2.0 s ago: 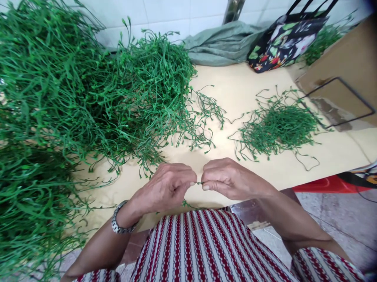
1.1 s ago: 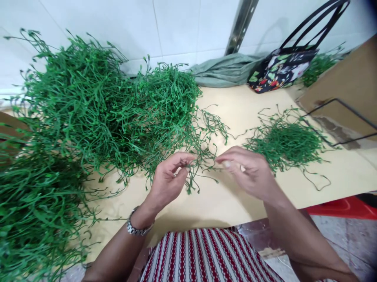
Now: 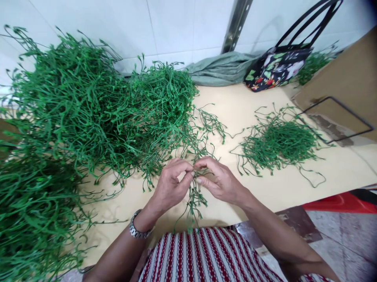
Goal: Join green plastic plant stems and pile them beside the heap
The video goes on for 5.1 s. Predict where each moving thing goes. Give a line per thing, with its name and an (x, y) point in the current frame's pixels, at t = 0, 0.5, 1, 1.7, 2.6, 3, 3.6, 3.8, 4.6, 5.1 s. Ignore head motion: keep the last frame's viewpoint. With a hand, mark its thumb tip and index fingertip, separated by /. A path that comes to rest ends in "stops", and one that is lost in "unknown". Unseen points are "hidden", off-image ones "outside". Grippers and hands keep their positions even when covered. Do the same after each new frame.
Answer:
branched green plastic sprig: (193, 196) (195, 194) (192, 196) (189, 205) (182, 186) (185, 180) (182, 211) (183, 204) (187, 200) (182, 199)
thin green plastic stem: hidden hidden hidden hidden (215, 180) (255, 143) hidden hidden hidden hidden
left hand: (193, 173)/(197, 178) (193, 174)/(193, 173) (192, 171)/(188, 175) (192, 175)/(193, 181) (192, 186)/(186, 195) (192, 177)/(188, 188) (197, 177)/(194, 190) (199, 178)/(196, 189) (196, 174)/(187, 186) (196, 173)/(182, 183)
right hand: (196, 178)/(195, 172) (195, 175)/(193, 177) (194, 178)/(192, 182) (199, 175)/(197, 178) (217, 175)/(217, 180) (258, 141)/(258, 136) (196, 183)/(204, 187) (197, 181)/(201, 186) (197, 182)/(197, 188) (195, 178)/(199, 185)

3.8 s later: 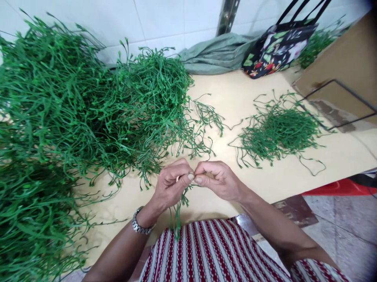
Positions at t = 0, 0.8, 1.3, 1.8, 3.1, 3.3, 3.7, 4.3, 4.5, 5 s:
branched green plastic sprig: (180, 204) (183, 200) (178, 198) (190, 184) (196, 181) (197, 180) (192, 182) (195, 184) (184, 179) (194, 177)
thin green plastic stem: hidden hidden hidden hidden hidden hidden hidden hidden (198, 191) (257, 130)
left hand: (195, 176)/(193, 186) (192, 172)/(183, 185) (193, 171)/(178, 181) (187, 155)/(180, 173) (194, 164)/(192, 150) (194, 165)/(190, 152) (190, 167)/(186, 179) (191, 167)/(192, 176) (183, 159)/(184, 168) (188, 162)/(188, 173)
right hand: (193, 178)/(198, 184) (194, 181)/(194, 186) (191, 176)/(196, 182) (192, 166)/(194, 169) (198, 164)/(198, 168) (195, 165)/(194, 168) (192, 169)/(196, 173) (195, 173)/(200, 180) (199, 176)/(199, 185) (261, 130)/(259, 125)

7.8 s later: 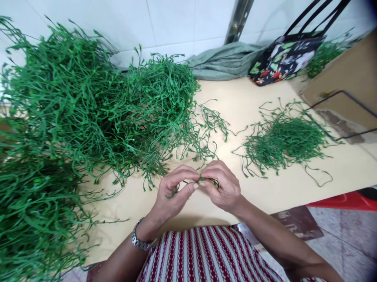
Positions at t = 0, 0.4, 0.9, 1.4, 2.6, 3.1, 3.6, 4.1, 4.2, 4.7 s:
branched green plastic sprig: (197, 182) (193, 180) (210, 182) (190, 184) (191, 188) (189, 194) (193, 193) (180, 190) (191, 189) (190, 185)
thin green plastic stem: hidden hidden hidden hidden hidden hidden hidden (234, 173) (229, 163) (260, 142)
left hand: (199, 185)/(204, 181) (196, 184)/(199, 180) (202, 206)/(208, 175) (195, 181)/(197, 182) (192, 184)/(195, 185) (192, 186)/(200, 181) (196, 186)/(200, 190) (188, 182)/(191, 183) (192, 183)/(194, 182) (192, 184)/(194, 180)
right hand: (202, 181)/(201, 179) (206, 181)/(202, 180) (214, 173)/(212, 171) (202, 177)/(198, 179) (201, 178)/(198, 183) (192, 190)/(195, 184) (200, 185)/(201, 190) (221, 173)/(217, 174) (234, 159)/(228, 158) (258, 144)/(261, 137)

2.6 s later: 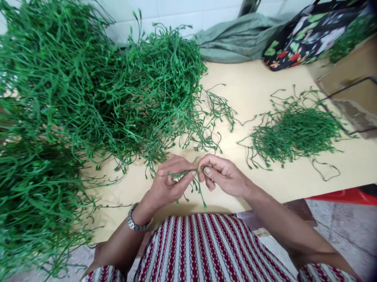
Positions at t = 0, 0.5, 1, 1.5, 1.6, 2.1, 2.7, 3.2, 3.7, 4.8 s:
branched green plastic sprig: (193, 177) (191, 182) (195, 182) (182, 178) (194, 178) (193, 174) (195, 176) (191, 175) (191, 177) (194, 172)
thin green plastic stem: hidden hidden hidden (241, 163) (235, 152) (268, 132) hidden hidden hidden hidden
right hand: (205, 167)/(201, 173) (195, 179)/(198, 173) (203, 175)/(204, 179) (226, 163)/(221, 164) (241, 149)/(234, 147) (265, 135)/(269, 127) (200, 171)/(199, 175) (197, 172)/(196, 174) (198, 172)/(197, 176) (205, 173)/(202, 174)

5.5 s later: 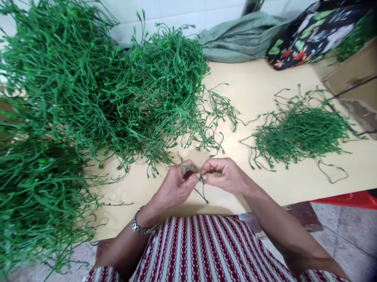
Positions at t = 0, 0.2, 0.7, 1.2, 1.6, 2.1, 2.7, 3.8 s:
branched green plastic sprig: (198, 177) (196, 176) (193, 171) (195, 173) (194, 170) (198, 170) (197, 174) (191, 166)
left hand: (196, 174)/(198, 179) (195, 174)/(197, 177) (193, 165)/(192, 166) (200, 172)/(202, 168) (197, 168)/(196, 166) (198, 172)/(200, 167) (199, 174)/(200, 171) (190, 163)/(188, 161)
right hand: (204, 177)/(202, 178) (204, 176)/(201, 177) (204, 167)/(199, 166) (199, 173)/(200, 171) (201, 173)/(199, 171) (208, 175)/(203, 169) (202, 175)/(202, 174) (256, 139)/(253, 133)

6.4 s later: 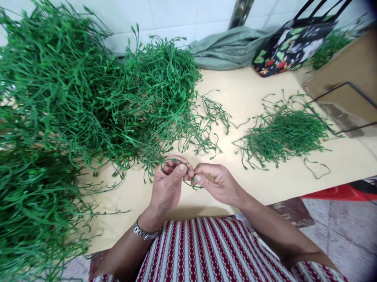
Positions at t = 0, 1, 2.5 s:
branched green plastic sprig: (187, 172) (194, 169) (170, 172)
left hand: (190, 165)/(188, 166) (195, 164)/(196, 165) (163, 160)/(159, 156)
right hand: (194, 178)/(189, 181) (202, 173)/(198, 177) (273, 135)/(263, 127)

